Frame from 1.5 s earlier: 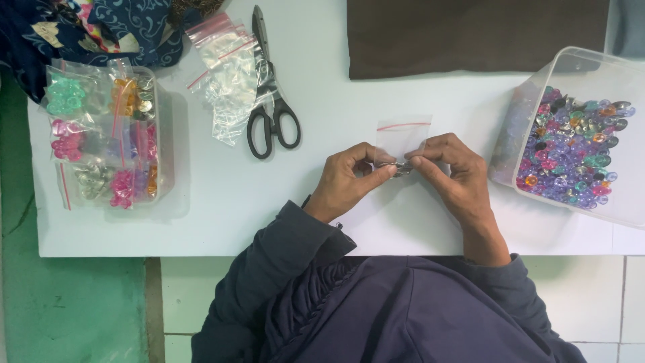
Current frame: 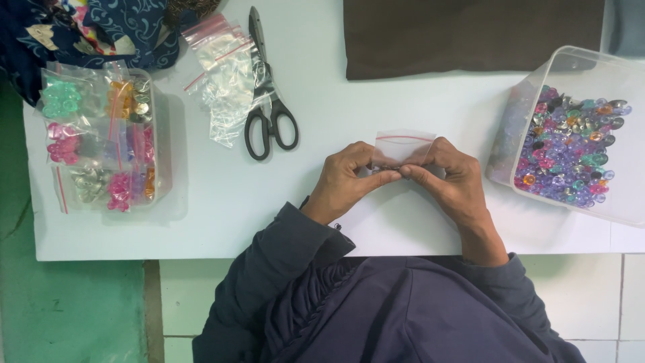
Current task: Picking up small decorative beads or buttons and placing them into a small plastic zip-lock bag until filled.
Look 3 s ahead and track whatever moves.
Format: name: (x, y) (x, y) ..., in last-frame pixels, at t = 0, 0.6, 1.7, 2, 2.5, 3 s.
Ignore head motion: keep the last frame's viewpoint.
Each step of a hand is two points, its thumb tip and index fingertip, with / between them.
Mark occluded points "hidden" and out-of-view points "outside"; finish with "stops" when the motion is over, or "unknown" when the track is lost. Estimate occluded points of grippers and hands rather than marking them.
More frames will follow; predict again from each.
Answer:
small clear zip-lock bag of dark buttons: (403, 154) (399, 156) (408, 167) (394, 151) (404, 146) (393, 166)
left hand: (399, 176)/(393, 166) (398, 178)/(393, 172) (408, 191)/(388, 189) (402, 178)/(396, 172) (375, 149)/(380, 147) (390, 171)/(395, 159)
right hand: (401, 169)/(404, 167) (404, 167)/(407, 162) (404, 162)/(408, 156) (398, 170)/(400, 154) (414, 156)/(415, 157) (410, 165)/(406, 155)

